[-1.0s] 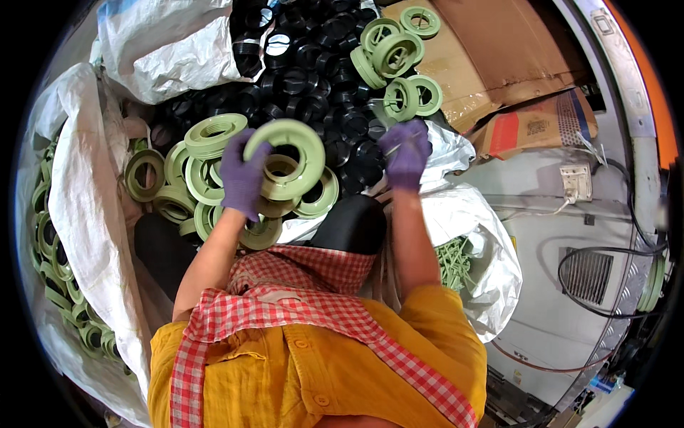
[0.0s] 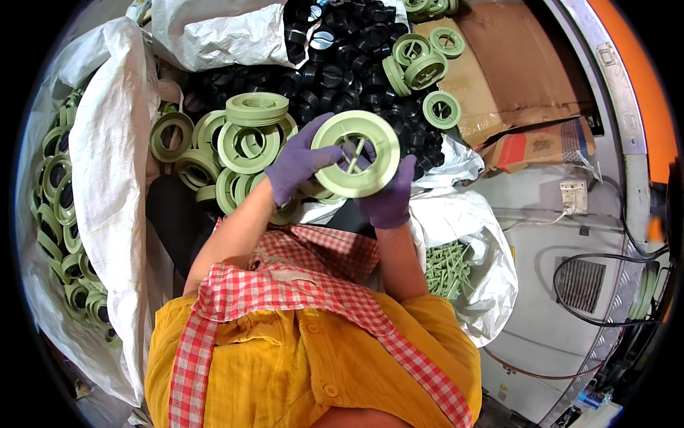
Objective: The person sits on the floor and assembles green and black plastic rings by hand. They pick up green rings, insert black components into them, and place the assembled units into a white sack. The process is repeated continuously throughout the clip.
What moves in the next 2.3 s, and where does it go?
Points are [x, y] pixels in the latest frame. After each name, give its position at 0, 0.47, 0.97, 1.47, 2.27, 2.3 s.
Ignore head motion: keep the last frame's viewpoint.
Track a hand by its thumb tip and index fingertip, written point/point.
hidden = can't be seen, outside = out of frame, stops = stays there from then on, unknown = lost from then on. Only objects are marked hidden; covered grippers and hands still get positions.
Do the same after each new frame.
green plastic ring with centre sprue: [356, 153] [339, 151] [323, 145] [340, 138] hidden hidden
green plastic ring: [395, 76] [395, 76] [395, 73] [367, 86] [304, 129] [297, 128]
green plastic ring with centre sprue: [426, 71] [426, 71] [424, 69] [401, 70] [325, 183] [319, 184]
left hand: [339, 150]/[336, 121] [331, 135]/[334, 135] [312, 147]/[305, 128] [321, 112]/[315, 102] [327, 158]/[326, 145] [325, 155]/[326, 149]
right hand: [373, 162]/[363, 141] [370, 152]/[352, 141] [401, 93]/[413, 83] [381, 116]/[386, 95] [338, 178]/[340, 167] [338, 179]/[338, 166]

